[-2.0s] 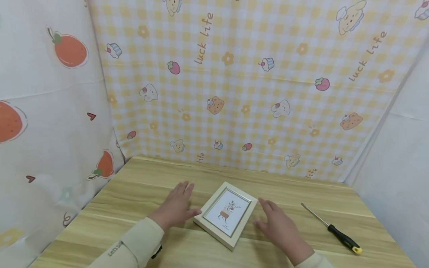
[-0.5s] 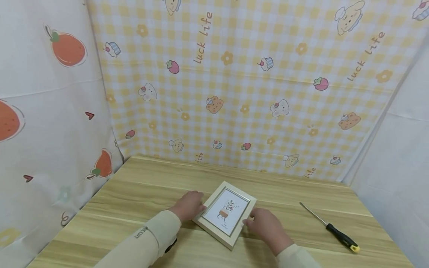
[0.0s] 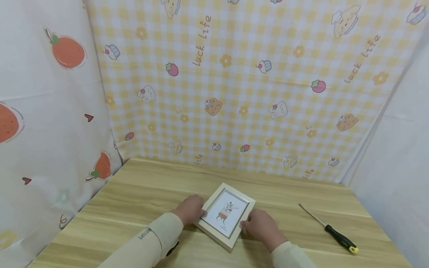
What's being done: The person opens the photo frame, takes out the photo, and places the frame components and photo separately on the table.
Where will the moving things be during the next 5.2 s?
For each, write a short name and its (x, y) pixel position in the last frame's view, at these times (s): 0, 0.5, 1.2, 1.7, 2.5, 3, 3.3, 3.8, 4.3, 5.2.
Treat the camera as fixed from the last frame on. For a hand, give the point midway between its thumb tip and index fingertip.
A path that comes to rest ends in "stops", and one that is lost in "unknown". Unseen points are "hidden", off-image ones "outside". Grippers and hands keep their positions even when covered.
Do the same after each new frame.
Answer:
left hand: (201, 214) (202, 214) (203, 216) (204, 220) (202, 214) (203, 216) (204, 217) (203, 220) stops

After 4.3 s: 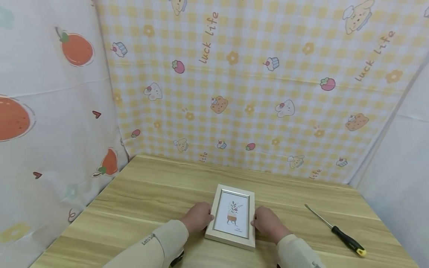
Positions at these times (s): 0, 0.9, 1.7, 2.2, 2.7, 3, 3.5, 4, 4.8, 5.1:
right hand: (251, 225) (251, 228) (253, 230) (255, 231) (257, 232) (256, 232) (257, 232) (260, 228) (257, 230) (257, 231)

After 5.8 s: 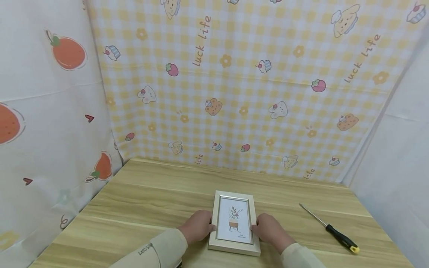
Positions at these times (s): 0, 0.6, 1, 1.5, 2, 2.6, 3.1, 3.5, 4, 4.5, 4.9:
wooden photo frame: (234, 221) (233, 221) (234, 221) (234, 220) (234, 219) (233, 217) (235, 216) (237, 215) stops
left hand: (211, 230) (211, 231) (211, 230) (212, 229) (217, 229) (215, 232) (218, 232) (223, 232) (231, 227) (232, 226) (236, 227)
right hand: (252, 231) (252, 231) (251, 230) (252, 228) (252, 224) (247, 223) (248, 219) (250, 215) (249, 212) (246, 208) (246, 207)

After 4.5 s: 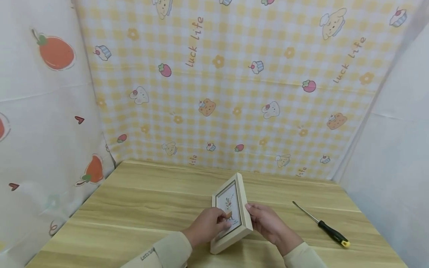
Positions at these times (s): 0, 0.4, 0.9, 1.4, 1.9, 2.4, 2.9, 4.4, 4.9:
wooden photo frame: (232, 212) (234, 214) (236, 215) (235, 215) (231, 215) (228, 215) (225, 216) (223, 218) (222, 219)
left hand: (228, 225) (231, 227) (235, 230) (235, 225) (226, 205) (222, 204) (220, 204) (211, 209) (207, 210)
right hand: (241, 207) (241, 206) (237, 206) (236, 206) (231, 206) (225, 207) (222, 207) (236, 231) (238, 233)

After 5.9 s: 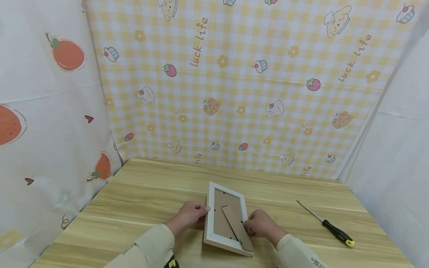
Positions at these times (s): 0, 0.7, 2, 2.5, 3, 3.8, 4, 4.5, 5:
wooden photo frame: (227, 218) (232, 220) (234, 222) stops
left hand: (206, 213) (210, 219) (211, 221) (211, 221) (211, 223) (210, 237) (211, 239) (213, 239) (214, 237)
right hand: (246, 229) (252, 229) stops

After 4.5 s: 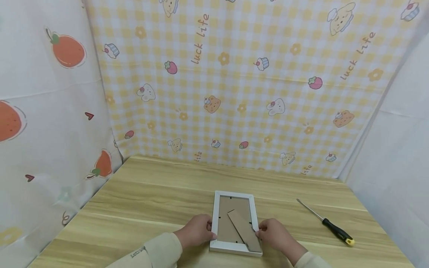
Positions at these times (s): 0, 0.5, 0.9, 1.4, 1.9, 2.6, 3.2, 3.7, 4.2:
left hand: (213, 237) (214, 235) (214, 235) (214, 236) (215, 234) (221, 225) (233, 234) (239, 239) (243, 243)
right hand: (255, 235) (255, 234) (255, 234) (255, 234) (255, 232) (266, 223) (277, 221) (289, 223) (299, 224)

